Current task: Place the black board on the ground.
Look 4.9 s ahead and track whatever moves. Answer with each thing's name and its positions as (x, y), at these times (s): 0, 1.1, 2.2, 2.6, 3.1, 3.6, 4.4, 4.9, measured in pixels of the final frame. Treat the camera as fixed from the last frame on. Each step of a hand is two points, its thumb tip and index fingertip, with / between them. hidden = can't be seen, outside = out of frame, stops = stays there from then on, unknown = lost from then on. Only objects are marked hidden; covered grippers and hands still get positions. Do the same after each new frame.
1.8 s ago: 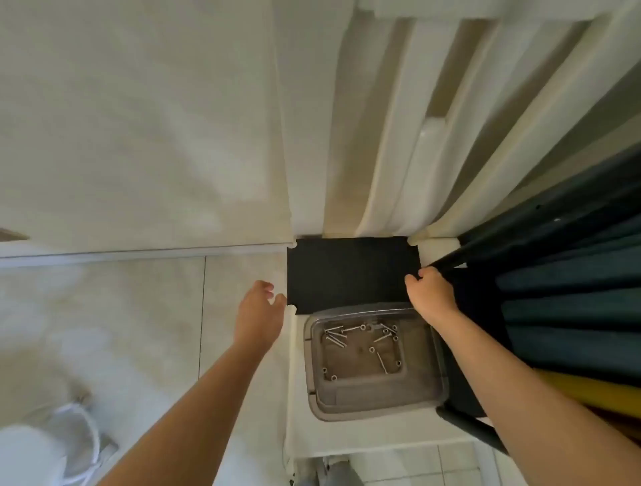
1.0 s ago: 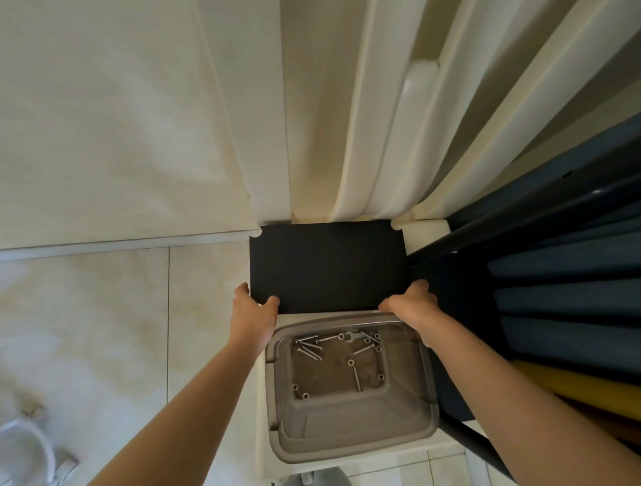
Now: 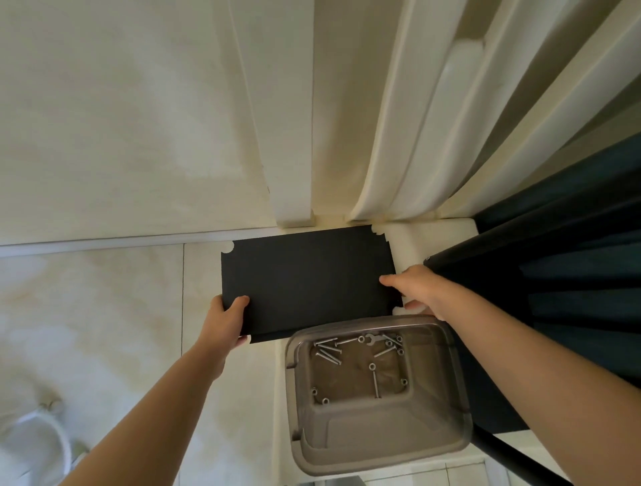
stack of black notched boards: (309, 282) (168, 329) hidden hidden hidden hidden hidden outside
left hand: (241, 298)/(237, 298) (83, 384)/(89, 375) unknown
right hand: (380, 277)/(395, 279) (227, 296)/(250, 281) unknown

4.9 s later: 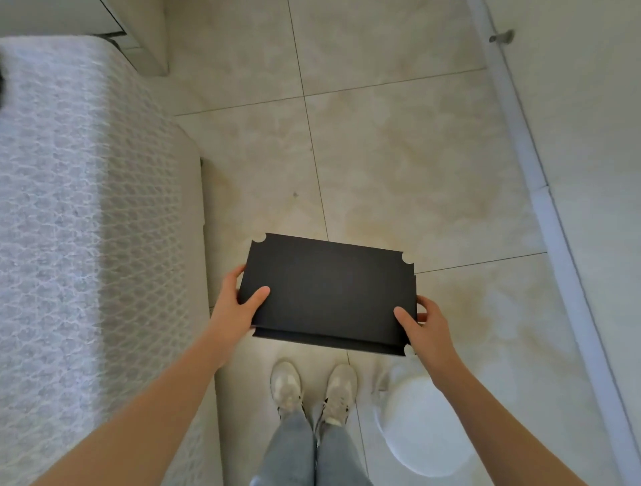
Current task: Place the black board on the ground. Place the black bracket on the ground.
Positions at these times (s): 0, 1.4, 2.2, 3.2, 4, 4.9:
stack of black notched boards: (330, 294) (315, 258) (311, 257) (309, 248) stops
left hand: (264, 287)/(249, 265) (295, 236)/(292, 223) (302, 262)/(283, 251) (294, 263)/(291, 252) outside/(457, 441) unknown
right hand: (398, 306)/(412, 296) (327, 282)/(341, 283) (335, 271)/(347, 263) (356, 270)/(365, 262) outside unknown

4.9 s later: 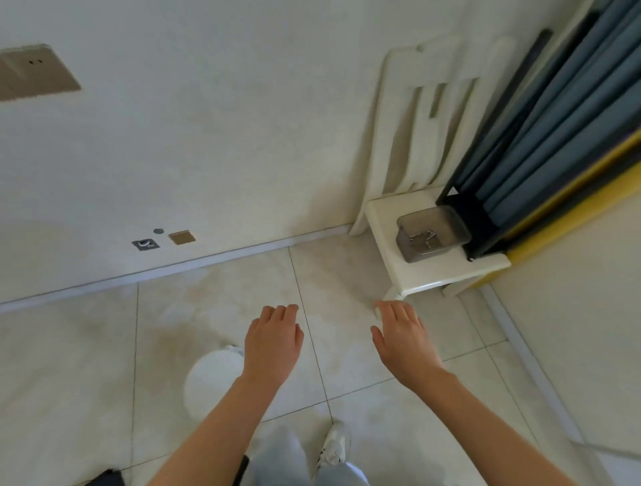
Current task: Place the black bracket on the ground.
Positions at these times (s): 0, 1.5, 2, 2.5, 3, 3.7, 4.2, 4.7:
black four-legged bracket: (475, 218) (475, 218) (476, 218) (477, 221) (487, 224) (517, 203) (501, 221) (411, 288)
left hand: (290, 346)/(292, 325) (559, 191)/(551, 175) (575, 181)/(564, 172) (569, 180)/(562, 171) (570, 149)/(563, 136) outside outside (474, 173)/(450, 150)
right hand: (374, 327)/(378, 304) (619, 195)/(617, 187) (619, 176)/(622, 169) (609, 170)/(604, 170) (621, 141)/(617, 139) outside outside (531, 112)/(518, 87)

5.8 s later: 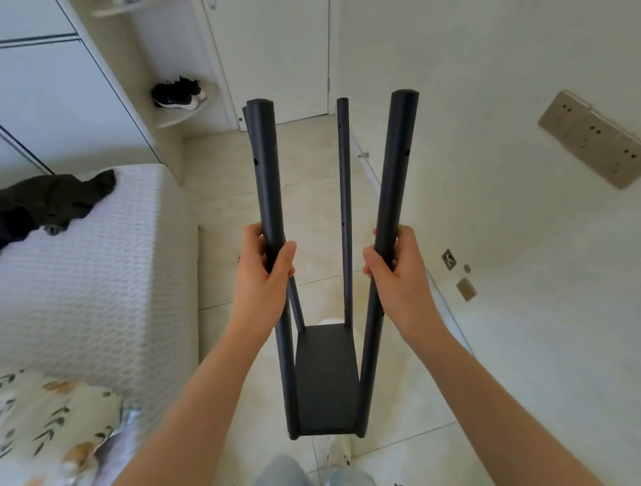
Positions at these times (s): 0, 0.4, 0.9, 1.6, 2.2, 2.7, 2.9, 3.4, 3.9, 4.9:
black four-legged bracket: (327, 371) (303, 326) (281, 270) (287, 234) (305, 240) stops
left hand: (289, 242)/(280, 231) (250, 184)/(245, 176) (225, 143)/(222, 135) (250, 133)/(245, 121) (277, 165)/(273, 163) (282, 192)/(281, 189) (285, 196)/(284, 195) (290, 207)/(291, 203) (294, 220)/(296, 211) (281, 197)/(282, 196)
right hand: (365, 246)/(375, 230) (306, 188)/(311, 177) (266, 143)/(272, 140) (283, 129)/(287, 125) (306, 163)/(305, 157) (310, 190)/(310, 186) (312, 195)/(312, 190) (322, 205)/(318, 198) (322, 217)/(319, 209) (323, 204)/(327, 203)

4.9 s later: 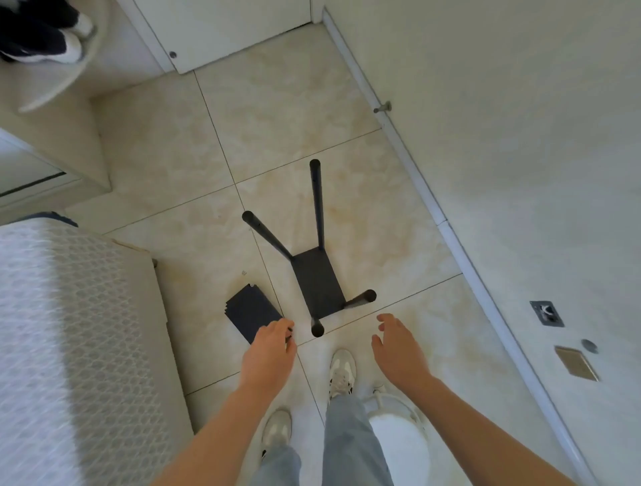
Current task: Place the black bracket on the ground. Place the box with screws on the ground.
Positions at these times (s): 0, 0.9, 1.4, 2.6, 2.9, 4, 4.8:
left hand: (288, 331)/(289, 319) outside outside unknown
right hand: (374, 330)/(377, 314) outside outside unknown

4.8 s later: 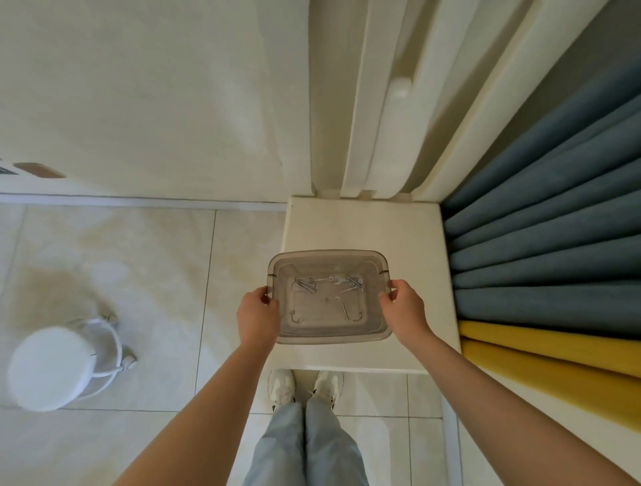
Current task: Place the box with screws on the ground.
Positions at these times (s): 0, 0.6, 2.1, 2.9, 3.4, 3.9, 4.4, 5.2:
translucent plastic box with screws: (329, 297) (176, 286) outside outside outside outside outside outside
left hand: (269, 298)/(267, 285) (81, 307)/(87, 297) outside outside outside outside outside outside
right hand: (385, 292)/(387, 286) (251, 255)/(250, 252) outside outside outside outside outside outside

